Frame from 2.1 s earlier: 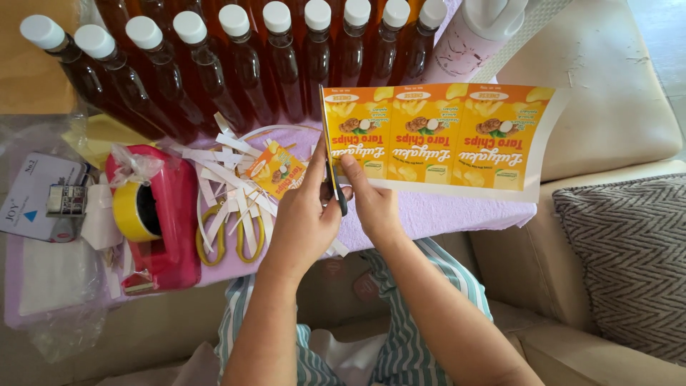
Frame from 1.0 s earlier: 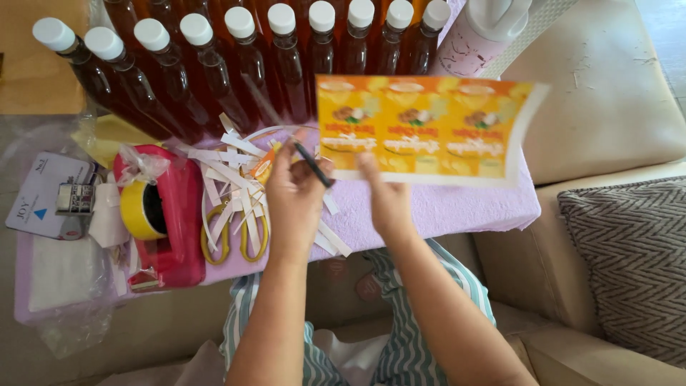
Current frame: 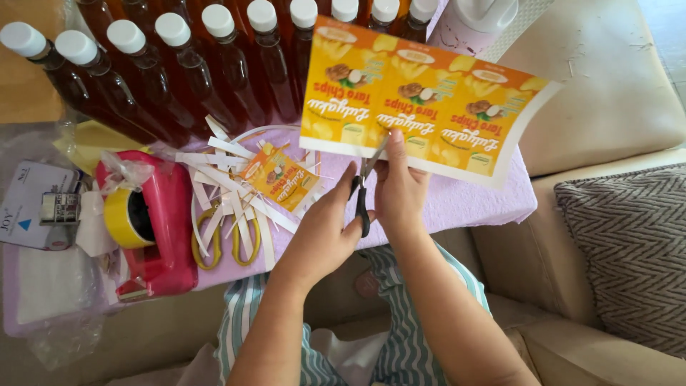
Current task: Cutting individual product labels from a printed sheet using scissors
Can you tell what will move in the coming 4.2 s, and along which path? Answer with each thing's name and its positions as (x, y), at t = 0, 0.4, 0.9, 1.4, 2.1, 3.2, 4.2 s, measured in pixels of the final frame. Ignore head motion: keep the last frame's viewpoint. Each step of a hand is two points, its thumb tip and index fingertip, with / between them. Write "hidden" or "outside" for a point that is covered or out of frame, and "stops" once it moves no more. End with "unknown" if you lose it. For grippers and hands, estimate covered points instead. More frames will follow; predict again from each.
black-handled scissors: (360, 182) (354, 178) (353, 178) (351, 180) (351, 186) (344, 190) (340, 197)
printed yellow label sheet: (421, 103) (415, 105) (416, 106) (417, 107) (415, 107) (399, 118) (384, 128)
yellow taro chips label: hidden hidden hidden hidden hidden (314, 115) (299, 130)
left hand: (370, 216)/(351, 165) (366, 209)/(346, 162) (363, 208)/(346, 162) (358, 209)/(346, 167) (360, 205)/(352, 168) (352, 201)/(347, 185) (349, 189)/(339, 171)
right hand: (396, 137)/(398, 129) (390, 131)/(390, 121) (391, 130)/(390, 120) (392, 133)/(389, 122) (393, 131)/(390, 122) (372, 140)/(378, 125) (358, 148)/(363, 134)

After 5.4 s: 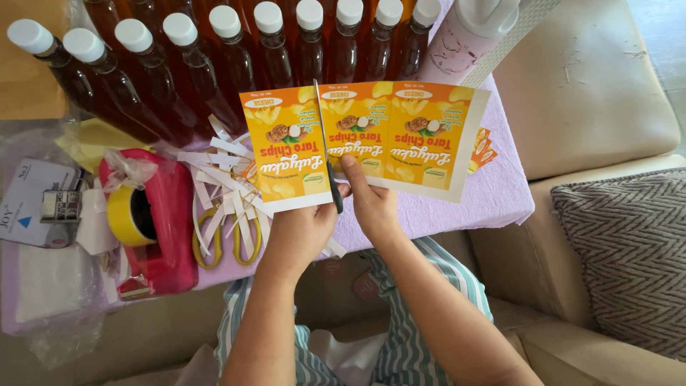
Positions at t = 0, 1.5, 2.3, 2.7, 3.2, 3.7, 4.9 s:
black-handled scissors: (331, 177) (359, 182) (356, 183) (356, 183) (356, 183) (348, 179) (337, 177)
printed yellow label sheet: (399, 136) (449, 117) (448, 119) (450, 120) (450, 118) (431, 126) (409, 134)
yellow taro chips label: (286, 148) (293, 171) stops
left hand: (349, 176)/(341, 162) (371, 214)/(357, 159) (365, 212)/(353, 159) (363, 211)/(354, 160) (363, 212)/(356, 160) (359, 203)/(346, 153) (351, 197)/(328, 145)
right hand: (344, 163)/(346, 155) (391, 131)/(387, 127) (388, 135)/(386, 129) (389, 135)/(386, 128) (388, 133)/(387, 129) (371, 142)/(372, 137) (349, 150)/(354, 142)

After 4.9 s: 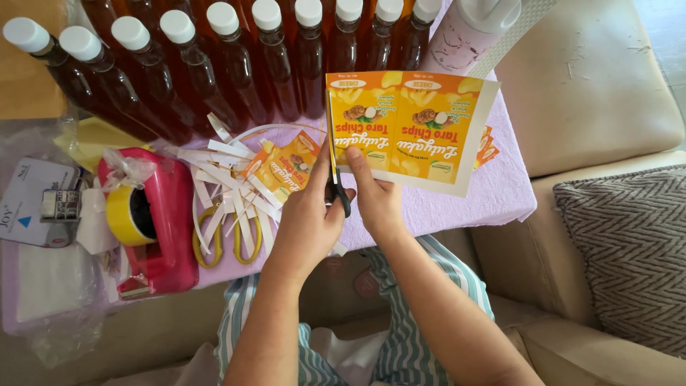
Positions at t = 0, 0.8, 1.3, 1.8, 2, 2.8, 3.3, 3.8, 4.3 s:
black-handled scissors: (334, 175) (336, 175) (329, 172) (329, 173) (323, 168) (310, 150) (278, 144) (364, 183) (356, 179)
printed yellow label sheet: (407, 131) (408, 130) (395, 133) (394, 134) (387, 132) (400, 127) (382, 96) (411, 84) (380, 98)
left hand: (350, 195)/(326, 143) (345, 196)/(327, 143) (344, 193)/(320, 136) (342, 191)/(321, 136) (339, 192)/(313, 135) (338, 168)/(298, 126) (324, 165)/(285, 130) (374, 214)/(359, 168) (370, 205)/(352, 159)
right hand: (347, 147)/(352, 139) (348, 150)/(353, 141) (338, 155)/(341, 147) (337, 156)/(339, 148) (335, 161)/(336, 155) (344, 153)/(345, 149) (397, 124)/(394, 132) (416, 122)/(412, 126) (391, 130)/(387, 124)

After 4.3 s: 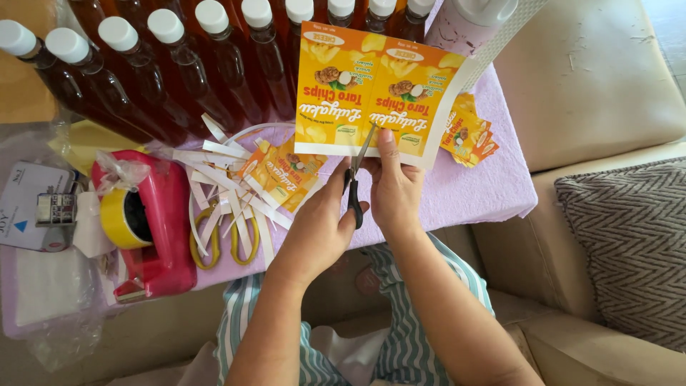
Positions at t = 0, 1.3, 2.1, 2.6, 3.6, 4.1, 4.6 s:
black-handled scissors: (353, 178) (351, 178) (347, 188) (345, 188) (338, 196) stops
printed yellow label sheet: (375, 94) (374, 96) (389, 108) (390, 109) (373, 120) (366, 124) (357, 125)
yellow taro chips label: hidden hidden (319, 106) (315, 109) (297, 132) (289, 138) (284, 140)
left hand: (366, 204)/(347, 158) (358, 203)/(350, 168) (355, 200)/(347, 177) (351, 193)/(346, 181) (346, 180)/(338, 175) (347, 176)/(336, 163) (346, 176)/(336, 157)
right hand: (387, 128)/(382, 121) (387, 129)/(384, 124) (375, 133)/(372, 133) (370, 137)/(366, 136) (351, 143)/(343, 144) (347, 147)/(339, 146) (341, 155)/(335, 159)

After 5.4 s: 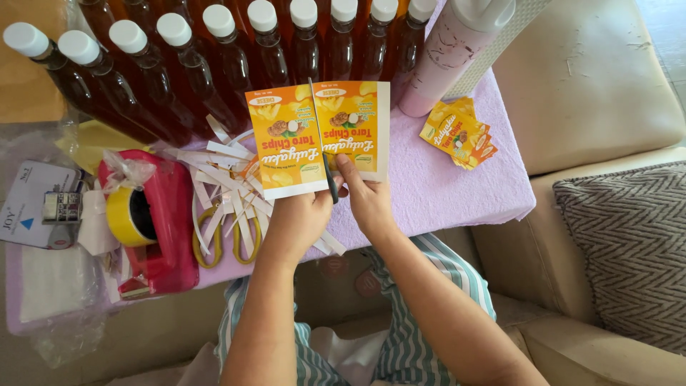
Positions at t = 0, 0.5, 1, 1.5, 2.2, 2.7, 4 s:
black-handled scissors: (327, 166) (348, 176) (357, 181) (356, 179) (355, 179) (354, 180) (346, 174)
printed yellow label sheet: (353, 129) (394, 108) (402, 105) (404, 105) (402, 105) (402, 105) (387, 113)
yellow taro chips label: (287, 140) (262, 162) stops
left hand: (343, 170)/(330, 152) (363, 203)/(343, 151) (364, 211)/(352, 158) (362, 210)/(349, 158) (359, 211)/(349, 158) (360, 209)/(350, 158) (357, 198)/(343, 147)
right hand: (338, 157)/(333, 160) (373, 132)/(372, 129) (385, 130)/(382, 125) (384, 129)/(382, 123) (382, 129)/(378, 124) (383, 130)/(382, 121) (365, 137)/(364, 134)

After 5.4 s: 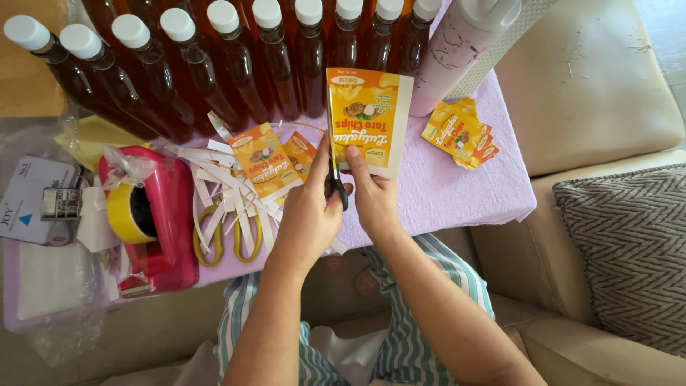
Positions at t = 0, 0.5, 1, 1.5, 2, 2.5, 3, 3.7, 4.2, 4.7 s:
black-handled scissors: (334, 172) (326, 164) (324, 164) (320, 160) (284, 144) (286, 146) (322, 157) (344, 173) stops
printed yellow label sheet: (368, 120) (354, 126) (353, 127) (347, 127) (348, 119) (346, 135) (394, 104) stops
left hand: (345, 188)/(324, 137) (338, 184)/(314, 127) (335, 184)/(314, 129) (334, 181)/(314, 130) (311, 171)/(272, 129) (311, 160)/(288, 132) (354, 178)/(333, 148) (354, 199)/(336, 158) (354, 199)/(336, 158) (351, 202)/(338, 164)
right hand: (349, 146)/(347, 145) (338, 151)/(335, 146) (339, 155)/(335, 151) (335, 156)/(332, 155) (359, 143)/(363, 136) (371, 135)/(407, 95) (369, 143)/(395, 101) (358, 144)/(393, 106) stops

